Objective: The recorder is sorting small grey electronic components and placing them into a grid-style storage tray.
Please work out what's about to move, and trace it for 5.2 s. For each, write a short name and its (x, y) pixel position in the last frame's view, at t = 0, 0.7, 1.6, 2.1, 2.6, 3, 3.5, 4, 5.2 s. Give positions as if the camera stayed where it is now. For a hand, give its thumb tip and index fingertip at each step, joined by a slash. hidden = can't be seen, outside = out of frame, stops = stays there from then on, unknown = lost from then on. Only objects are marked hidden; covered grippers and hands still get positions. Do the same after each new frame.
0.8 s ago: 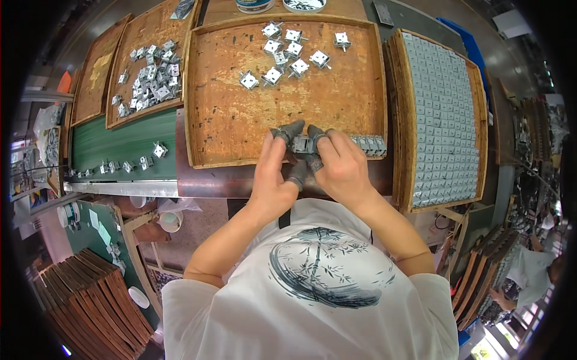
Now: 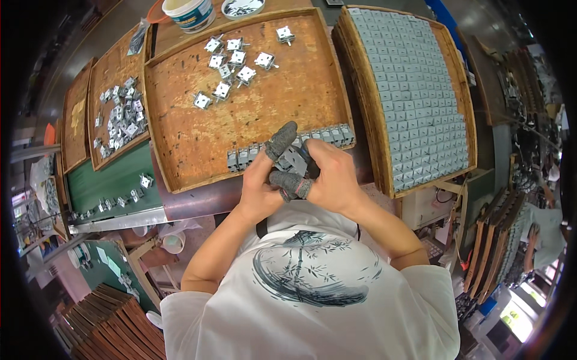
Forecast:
small grey metal component: (288, 160) (458, 123) hidden hidden hidden hidden hidden hidden hidden
small grey metal component: (202, 101) (202, 101) (198, 105) (228, 170) (262, 160) (272, 153) (291, 172) (459, 129) hidden
small grey metal component: (145, 181) (145, 181) (145, 181) (145, 181) (145, 181) (145, 181) (145, 181) (145, 181) (147, 152)
dark grey gauge block: (302, 157) hidden (372, 109) (259, 160) (285, 160) (284, 152) hidden hidden (321, 119)
left hand: (304, 183)/(287, 134) (192, 178)/(197, 158) (206, 110)/(197, 98) (245, 179)/(239, 144) (267, 172)/(268, 140) (279, 172)/(271, 131) (286, 188)/(290, 160) (182, 177)/(186, 159) (152, 155)/(157, 143)
right hand: (284, 177)/(304, 157) (457, 114)/(460, 114) (366, 106)/(369, 90) (271, 166)/(271, 146) (300, 168)/(299, 155) (294, 162)/(292, 151) (290, 185)/(297, 166) (460, 120)/(461, 123) (318, 125)/(316, 103)

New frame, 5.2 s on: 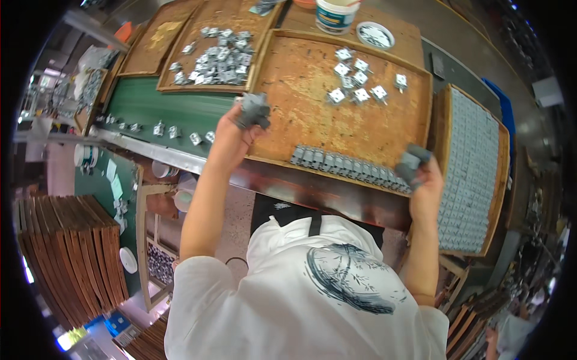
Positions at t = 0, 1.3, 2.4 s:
small grey metal component: (254, 103) (380, 186) hidden
left hand: (250, 109)/(258, 102) (373, 203)/(388, 167) (248, 139)/(253, 121)
right hand: (407, 165)/(411, 147) (371, 200)/(370, 190) (496, 217)/(495, 217)

